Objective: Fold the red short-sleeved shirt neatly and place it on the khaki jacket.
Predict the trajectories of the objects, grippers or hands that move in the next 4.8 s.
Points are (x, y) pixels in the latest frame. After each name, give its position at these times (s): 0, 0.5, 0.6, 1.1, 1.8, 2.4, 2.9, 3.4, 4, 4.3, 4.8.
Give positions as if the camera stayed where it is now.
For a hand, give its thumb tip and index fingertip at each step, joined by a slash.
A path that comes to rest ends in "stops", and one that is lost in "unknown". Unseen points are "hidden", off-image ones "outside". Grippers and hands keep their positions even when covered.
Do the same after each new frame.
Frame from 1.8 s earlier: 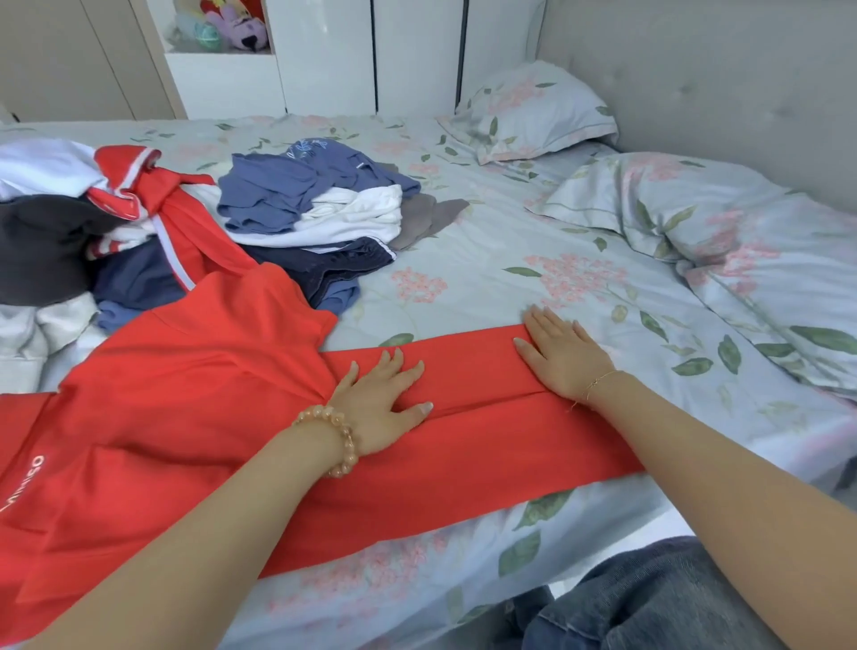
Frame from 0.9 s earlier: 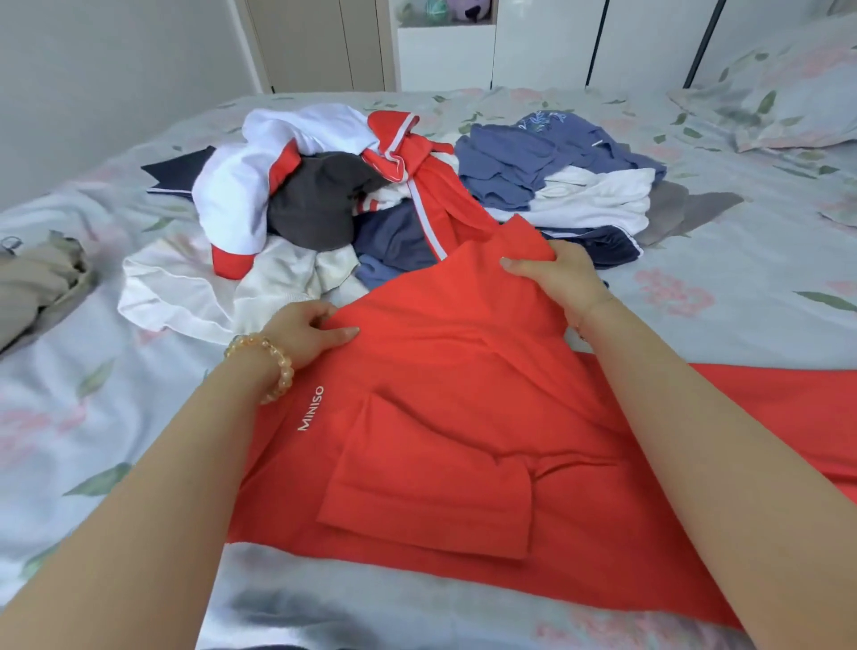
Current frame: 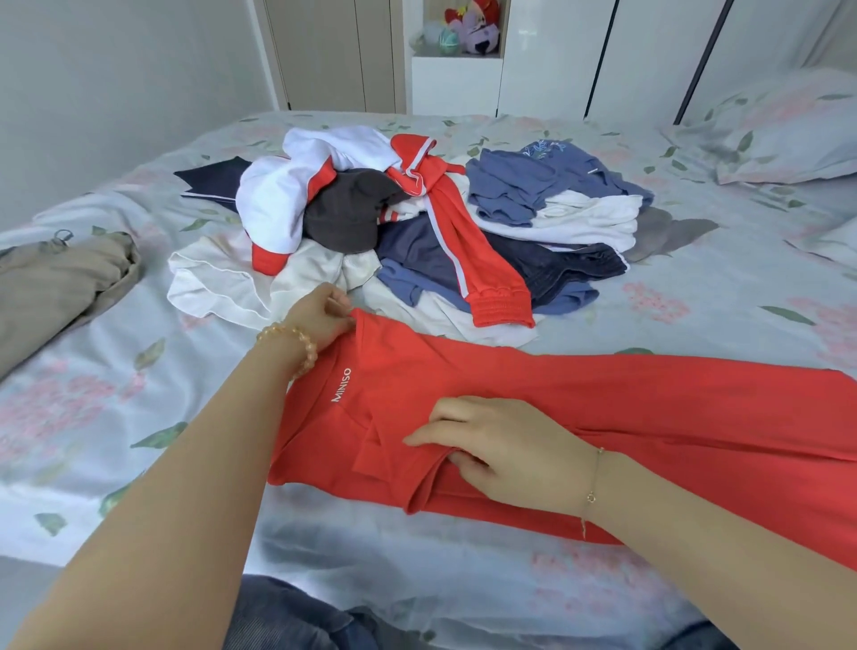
red short-sleeved polo shirt: (562, 422) (559, 441) (559, 443) (562, 441) (570, 444) (583, 444) (583, 444) (592, 450) (682, 482) (634, 464) (448, 423)
left hand: (350, 325)/(351, 311) (371, 383)/(399, 377) (364, 386)/(388, 376) (416, 340)/(387, 355) (393, 323)/(374, 333) (449, 394)/(469, 365) (627, 418)/(624, 380) outside outside (657, 427)/(637, 408) (336, 437)/(338, 421)
right hand: (454, 455)/(405, 436) (484, 342)/(469, 338) (481, 340)/(479, 342) (480, 365)/(476, 320) (569, 360)/(582, 362) (522, 420)/(493, 377) (743, 389)/(744, 378) outside outside (653, 248)/(671, 255) (356, 355)/(355, 356)

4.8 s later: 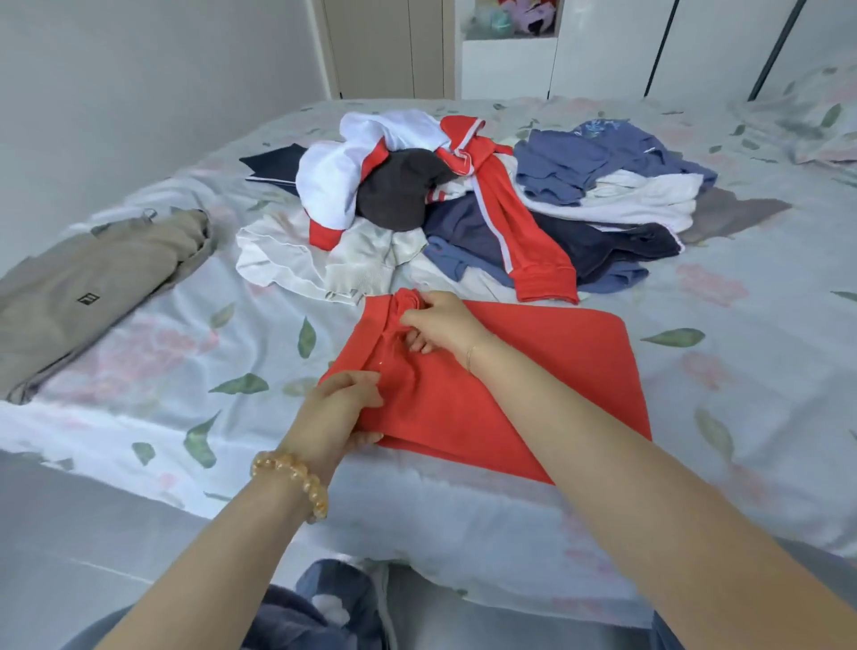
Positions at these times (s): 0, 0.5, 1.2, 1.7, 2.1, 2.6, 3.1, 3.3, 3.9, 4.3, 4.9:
red short-sleeved polo shirt: (489, 389) (471, 393) (502, 357) (366, 267) outside outside (68, 286) (78, 287) outside outside (149, 245)
left hand: (385, 391)/(387, 377) (362, 391)/(327, 377) (349, 334)/(350, 314) (168, 202)/(270, 210) outside outside (49, 210)/(49, 221) (69, 236)/(58, 239) outside outside (56, 318)/(28, 289)
right hand: (403, 322)/(402, 323) (422, 340)/(413, 322) (434, 301)/(420, 315) (477, 83)/(472, 97) (73, 11)/(35, 55) (45, 171)/(7, 177) (137, 264)/(143, 249) (135, 263)/(147, 245) outside/(70, 293) (19, 342)/(63, 309) (85, 339)/(106, 306)

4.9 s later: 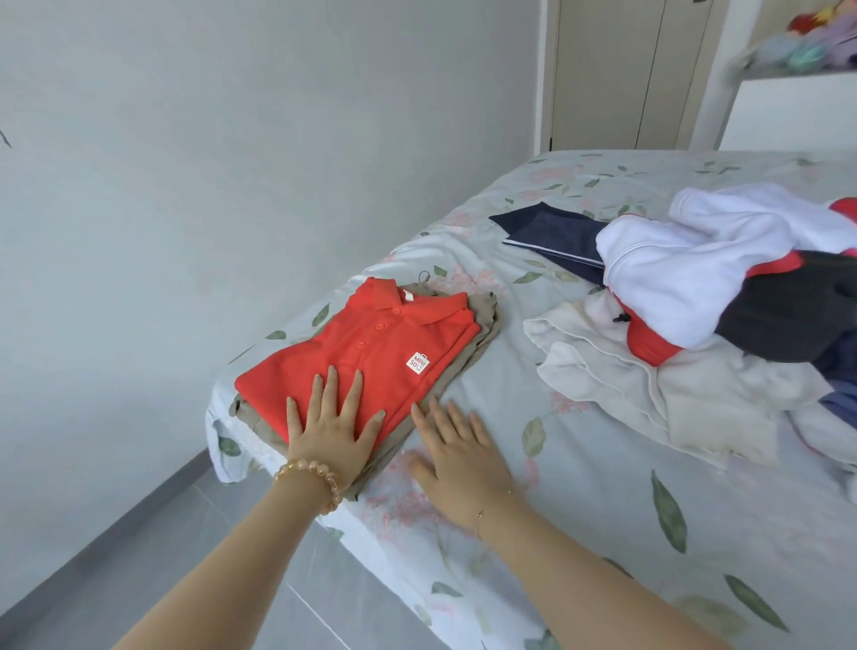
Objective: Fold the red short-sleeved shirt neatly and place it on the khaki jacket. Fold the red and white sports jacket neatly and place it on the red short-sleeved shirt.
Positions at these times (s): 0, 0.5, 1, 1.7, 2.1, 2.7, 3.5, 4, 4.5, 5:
red and white sports jacket: (716, 255) (716, 255) (716, 255) (713, 233) (754, 245) (747, 268) (754, 402) (750, 420) stops
left hand: (383, 410)/(357, 367) (655, 557)/(611, 436) outside outside outside outside outside outside outside outside
right hand: (416, 448)/(417, 398) (789, 632)/(761, 507) outside outside outside outside outside outside outside outside

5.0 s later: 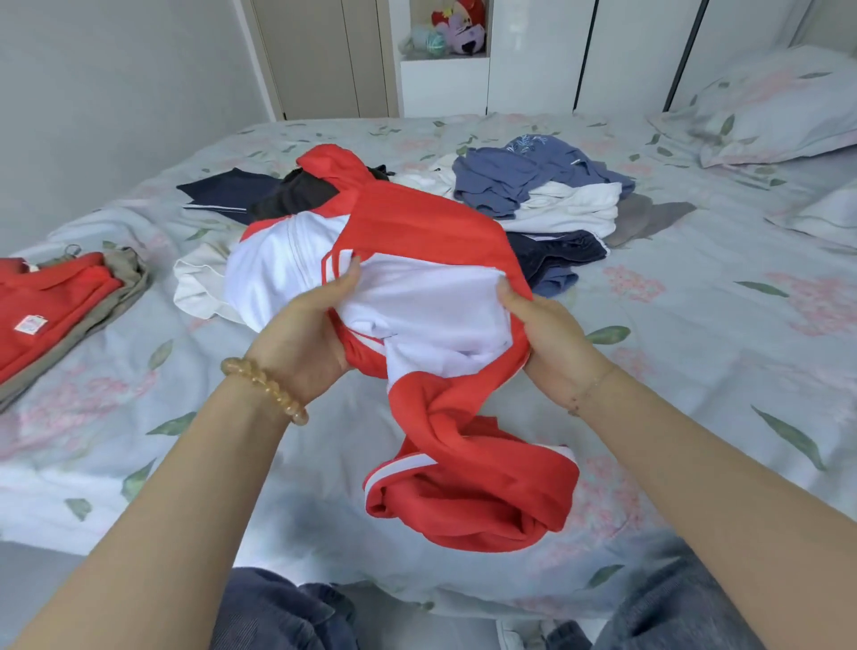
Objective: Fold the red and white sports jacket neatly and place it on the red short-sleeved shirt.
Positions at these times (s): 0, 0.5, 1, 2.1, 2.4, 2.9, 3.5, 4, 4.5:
red and white sports jacket: (408, 308) (521, 202) outside outside (650, 153) (441, 346) (472, 348) (489, 339) (497, 336)
left hand: (365, 269)/(393, 274) outside unknown
right hand: (494, 282)/(475, 285) (724, 14)/(672, 62) unknown

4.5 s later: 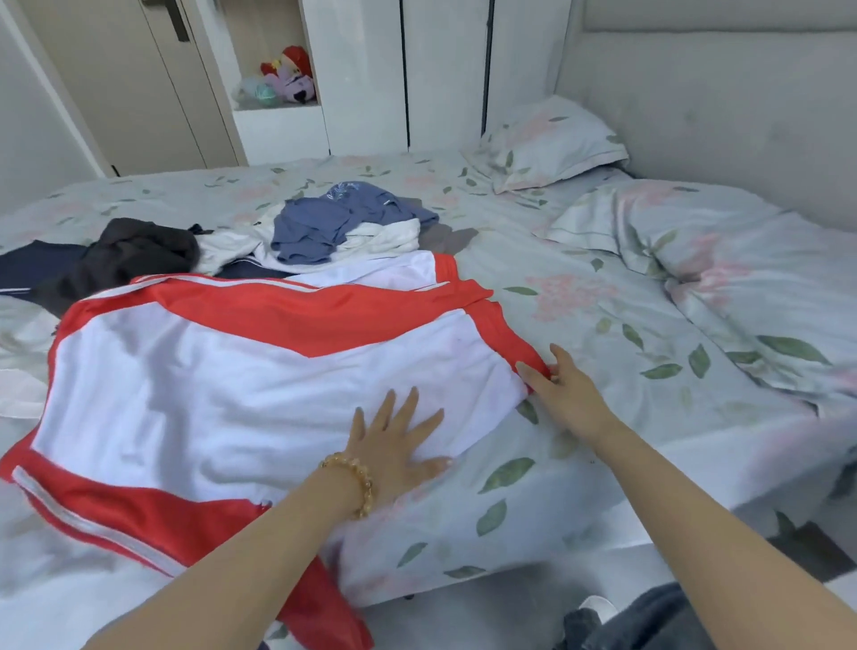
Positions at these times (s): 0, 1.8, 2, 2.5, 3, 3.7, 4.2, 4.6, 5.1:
red and white sports jacket: (274, 382) (387, 376) (400, 373) (437, 360) (416, 361) (351, 391) (346, 400) (330, 379) (340, 360)
left hand: (451, 462)/(442, 406) (474, 281)/(460, 265) (482, 271)/(463, 282) (517, 257)/(504, 269) (522, 339)/(520, 324) (488, 456)/(480, 401) (426, 490)/(439, 459) (405, 393)/(403, 401) (409, 360)/(383, 372)
right hand: (522, 367)/(545, 356) (534, 354)/(545, 353) (538, 356)/(549, 354) (584, 346)/(596, 374) (592, 349)/(600, 346) (538, 444)/(528, 390) (594, 451)/(558, 422) (599, 371)/(624, 381) (563, 325)/(575, 323)

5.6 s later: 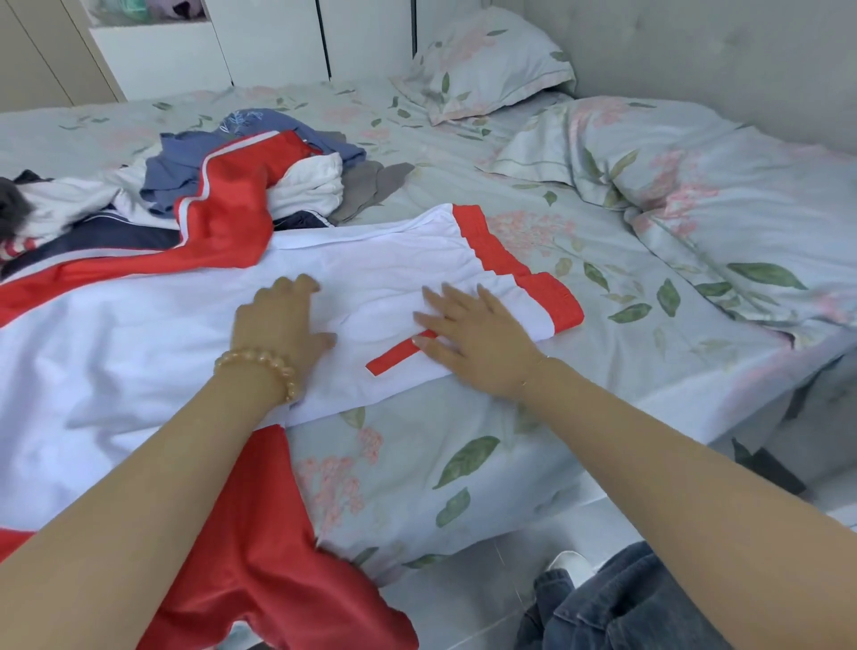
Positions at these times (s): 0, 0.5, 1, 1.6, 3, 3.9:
red and white sports jacket: (241, 335) (241, 335) (241, 335) (236, 348) (253, 338) (268, 337)
left hand: (334, 330)/(317, 292) (399, 360)/(395, 321) (150, 445)/(180, 430) outside/(7, 502) (114, 459)/(149, 397) (128, 426)/(165, 360)
right hand: (421, 341)/(414, 313) (483, 316)/(488, 283) (254, 521)/(349, 489) (156, 365)/(172, 378) (242, 527)/(257, 512) (391, 291)/(388, 268)

